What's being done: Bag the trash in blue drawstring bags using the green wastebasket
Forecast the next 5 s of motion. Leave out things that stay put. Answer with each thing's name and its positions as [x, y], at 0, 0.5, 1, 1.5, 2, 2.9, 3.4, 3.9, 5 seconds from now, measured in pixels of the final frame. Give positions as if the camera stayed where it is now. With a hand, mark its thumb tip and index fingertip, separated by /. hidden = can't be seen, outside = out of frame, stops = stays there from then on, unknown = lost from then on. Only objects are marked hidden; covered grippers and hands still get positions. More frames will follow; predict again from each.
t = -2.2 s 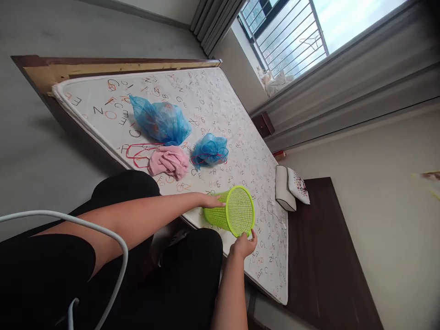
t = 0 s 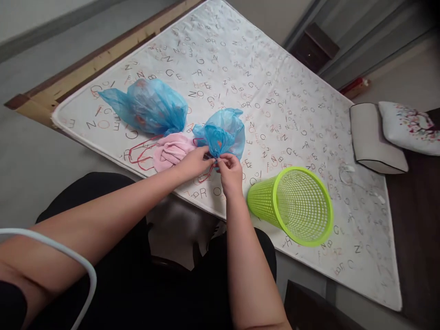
left hand: [216, 160]/[219, 157] [222, 159]/[219, 166] [221, 164]/[216, 164] [222, 158]/[216, 160] [225, 168]/[220, 168] [224, 159]/[216, 163] [223, 155]/[215, 161] [222, 155]/[216, 161] [223, 162]/[224, 159]
right hand: [220, 158]/[222, 157] [239, 156]/[240, 158] [230, 158]/[234, 160] [229, 157]/[230, 160] [229, 159]/[231, 159] [226, 162]/[230, 161] [222, 163]/[225, 159] [234, 156]/[236, 158] [240, 157]/[239, 156]

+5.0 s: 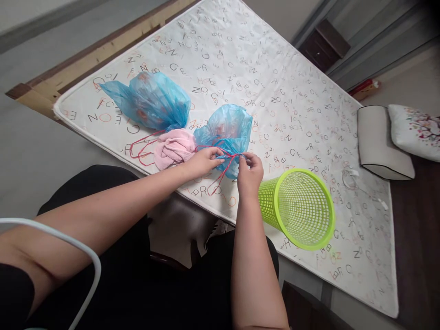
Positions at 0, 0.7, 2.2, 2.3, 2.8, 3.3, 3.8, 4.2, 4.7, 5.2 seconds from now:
smaller blue drawstring bag: [226, 131] [225, 131] [226, 130] [225, 131] [223, 133] [216, 135] [215, 130] [218, 131] stops
left hand: [225, 161]/[226, 158] [224, 159]/[225, 157] [222, 154]/[221, 156] [220, 152]/[219, 155] [194, 123]/[194, 128] [169, 93]/[172, 102] [222, 158]/[226, 150] [222, 156]/[226, 156] [219, 147]/[219, 148] [217, 142]/[215, 146]
right hand: [243, 156]/[241, 155] [231, 161]/[229, 159] [231, 156]/[231, 157] [226, 159]/[227, 161] [234, 169]/[237, 174] [244, 167]/[242, 173] [227, 158]/[225, 156] [246, 152]/[238, 150] [258, 150]/[248, 150] [255, 150]/[247, 151]

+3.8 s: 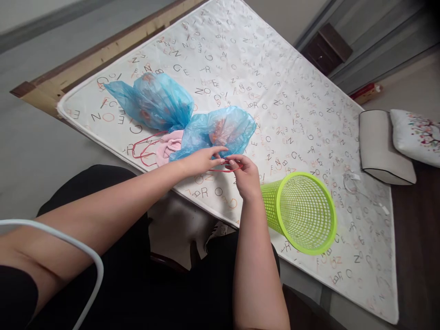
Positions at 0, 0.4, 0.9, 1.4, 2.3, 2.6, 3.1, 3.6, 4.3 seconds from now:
smaller blue drawstring bag: [219, 132] [221, 133] [223, 132] [223, 132] [224, 133] [225, 133] [224, 135] [227, 145] [225, 152]
left hand: [225, 161]/[229, 152] [225, 159]/[228, 158] [221, 149]/[221, 151] [220, 145]/[218, 148] [218, 141]/[216, 145] [219, 144]/[216, 144] [223, 171]/[223, 163] [224, 172]/[217, 184] [228, 181]/[223, 186]
right hand: [230, 161]/[228, 159] [249, 155]/[241, 153] [261, 153]/[251, 153] [258, 154]/[250, 154] [259, 157]/[257, 157] [259, 157]/[256, 157] [269, 159]/[266, 158] [301, 166]/[291, 160] [270, 161]/[266, 153]

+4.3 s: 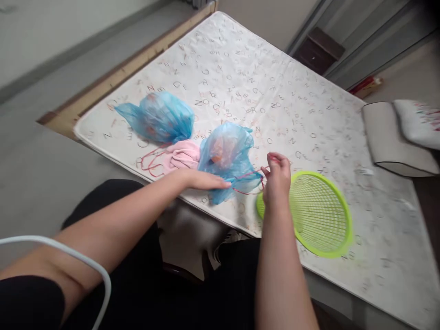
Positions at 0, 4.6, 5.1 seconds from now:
smaller blue drawstring bag: [227, 157] [226, 156] [238, 178]
left hand: [231, 185]/[227, 191] [215, 181]/[215, 167] unknown
right hand: [271, 162]/[267, 155] [217, 215]/[215, 215] [252, 172]/[260, 164]

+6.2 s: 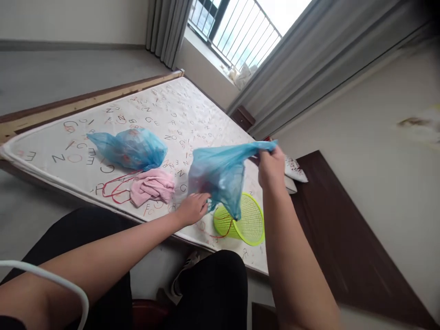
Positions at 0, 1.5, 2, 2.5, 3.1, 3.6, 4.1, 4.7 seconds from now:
smaller blue drawstring bag: [221, 174] [213, 185] [256, 157] [270, 118] [208, 171] [203, 184] [208, 186] [215, 191]
larger blue drawstring bag: [134, 148] [134, 148] [134, 148] [134, 148] [134, 148] [134, 150] [116, 160] [160, 267]
clear bundle of orange trash: hidden [193, 218] hidden hidden [195, 165] stops
left hand: [206, 204]/[211, 199] [185, 185]/[179, 180] unknown
right hand: [256, 147]/[253, 147] [259, 165]/[254, 168] [312, 131]/[312, 132] [307, 106]/[305, 95] [198, 208]/[196, 201] [201, 232]/[203, 218] [197, 225]/[193, 219] [185, 245]/[184, 239]

